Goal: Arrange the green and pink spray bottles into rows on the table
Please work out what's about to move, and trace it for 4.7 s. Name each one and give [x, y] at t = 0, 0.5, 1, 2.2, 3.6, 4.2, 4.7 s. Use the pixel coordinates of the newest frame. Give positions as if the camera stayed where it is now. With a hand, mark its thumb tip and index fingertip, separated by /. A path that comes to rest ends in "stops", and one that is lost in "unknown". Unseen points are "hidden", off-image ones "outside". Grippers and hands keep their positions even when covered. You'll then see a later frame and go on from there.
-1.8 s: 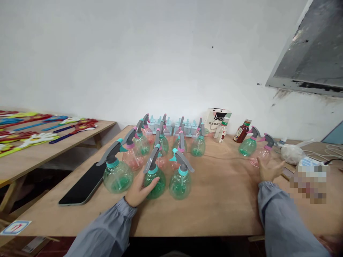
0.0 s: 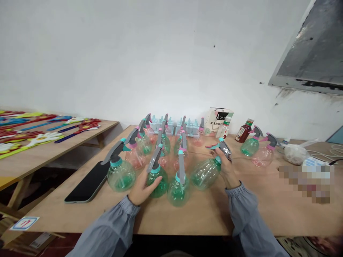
green spray bottle: [207, 172] [211, 168] [217, 169] [285, 171] [283, 167] stops
pink spray bottle: [198, 137] [198, 137] [198, 137] [198, 137] [202, 148] [211, 169] [214, 173]
right hand: [214, 146]/[212, 150] [220, 143]/[218, 149] [221, 145]/[219, 148] [280, 166]/[295, 167] [203, 140]/[208, 137] [216, 152]/[217, 148] [218, 150]/[218, 153]

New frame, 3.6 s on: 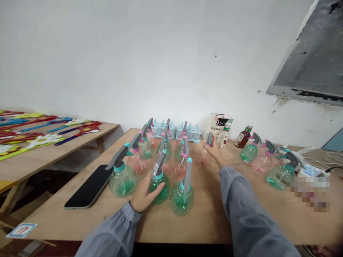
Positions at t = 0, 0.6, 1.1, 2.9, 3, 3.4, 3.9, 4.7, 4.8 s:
pink spray bottle: [204, 153] [213, 175] [216, 179] hidden hidden [306, 192] [309, 192] stops
green spray bottle: [182, 197] [182, 197] [182, 197] [182, 197] [182, 197] [182, 197] [182, 197] [206, 181] [209, 178]
right hand: [204, 145]/[209, 142] [218, 158]/[218, 154] [220, 157]/[220, 159] unknown

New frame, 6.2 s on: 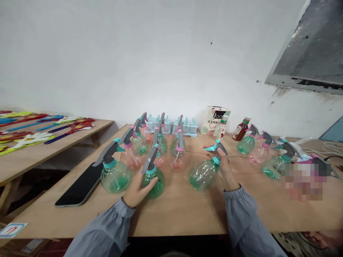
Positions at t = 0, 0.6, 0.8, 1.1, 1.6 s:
green spray bottle: [205, 173] [226, 174] [226, 172] [228, 166] [235, 144]
right hand: [217, 145]/[212, 149] [220, 158]/[223, 148] [222, 172]/[228, 157] [227, 168]/[232, 158] [233, 144]/[240, 143]

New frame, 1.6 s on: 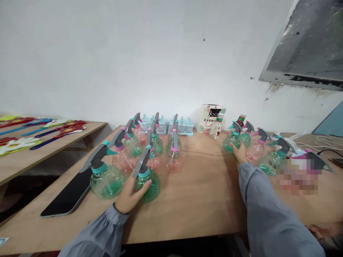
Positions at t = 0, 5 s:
right hand: [230, 142]/[236, 141] [222, 146]/[226, 142]

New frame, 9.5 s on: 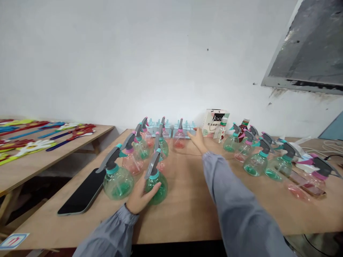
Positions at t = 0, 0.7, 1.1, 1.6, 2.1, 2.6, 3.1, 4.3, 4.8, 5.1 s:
pink spray bottle: [180, 139] [192, 158] [206, 176] [202, 188] [205, 190] [207, 185] [222, 182] hidden [287, 188] [284, 187]
right hand: [188, 132]/[193, 129] [187, 148]/[191, 138] [214, 146]/[206, 147] [207, 153]/[202, 154] [212, 150]/[205, 153] [213, 148]/[209, 152] [231, 152]/[232, 153] unknown

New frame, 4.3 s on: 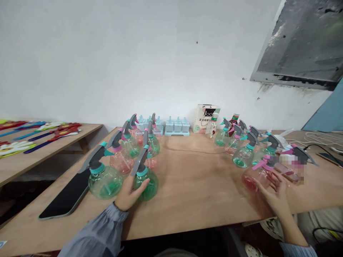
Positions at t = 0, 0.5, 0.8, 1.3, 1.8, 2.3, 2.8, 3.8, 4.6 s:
green spray bottle: [145, 183] [145, 183] [145, 183] [177, 182] [179, 177] [181, 172] [193, 173] [198, 180] [207, 154]
pink spray bottle: [150, 160] [150, 160] [150, 160] [150, 160] [150, 160] [148, 158] [156, 160] [159, 160] [160, 161]
left hand: [147, 177]/[145, 164] [147, 177]/[145, 165] [147, 178]/[145, 164] [178, 189]/[177, 166] [176, 181]/[179, 165] [154, 155]/[137, 144] [162, 161]/[152, 149] [164, 164]/[153, 148] [165, 164]/[155, 150]

